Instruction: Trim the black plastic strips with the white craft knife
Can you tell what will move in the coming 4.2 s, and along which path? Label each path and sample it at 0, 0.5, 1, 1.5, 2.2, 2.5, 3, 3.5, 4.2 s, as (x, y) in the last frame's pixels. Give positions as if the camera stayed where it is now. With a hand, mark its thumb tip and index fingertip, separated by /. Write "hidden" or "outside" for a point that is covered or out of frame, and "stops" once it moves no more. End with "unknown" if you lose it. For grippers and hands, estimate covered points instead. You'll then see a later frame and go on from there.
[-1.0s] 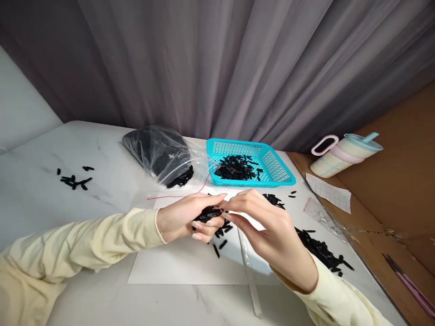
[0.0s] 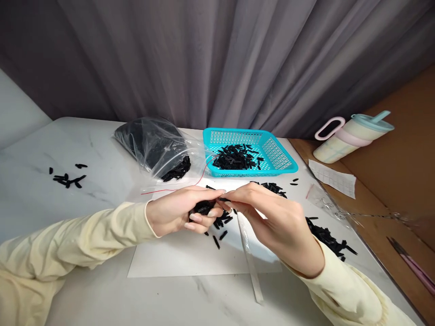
white craft knife: (249, 256) (249, 256) (249, 256) (249, 256) (249, 256) (249, 256) (257, 254) (341, 264) (326, 221)
bunch of black plastic strips: (203, 208) (203, 215) (203, 213) (202, 212) (202, 216) (202, 217) (204, 222) (207, 232) (205, 230)
black plastic strip: (223, 199) (231, 207) (232, 209) (232, 208) (233, 207) (232, 206) (233, 213) (232, 224) (234, 226)
left hand: (228, 192)/(223, 210) (231, 198)/(219, 219) (230, 198)/(215, 217) (229, 198)/(219, 214) (232, 199)/(216, 220) (231, 199)/(217, 221) (232, 205)/(226, 225) (231, 220)/(221, 231) (233, 219)/(230, 235)
right hand: (237, 202)/(222, 203) (240, 206)/(233, 210) (243, 210)/(237, 222) (241, 210)/(235, 218) (241, 209)/(235, 217) (245, 206)/(242, 217) (251, 232)/(240, 226) (274, 214)/(279, 224) (260, 227)/(264, 232)

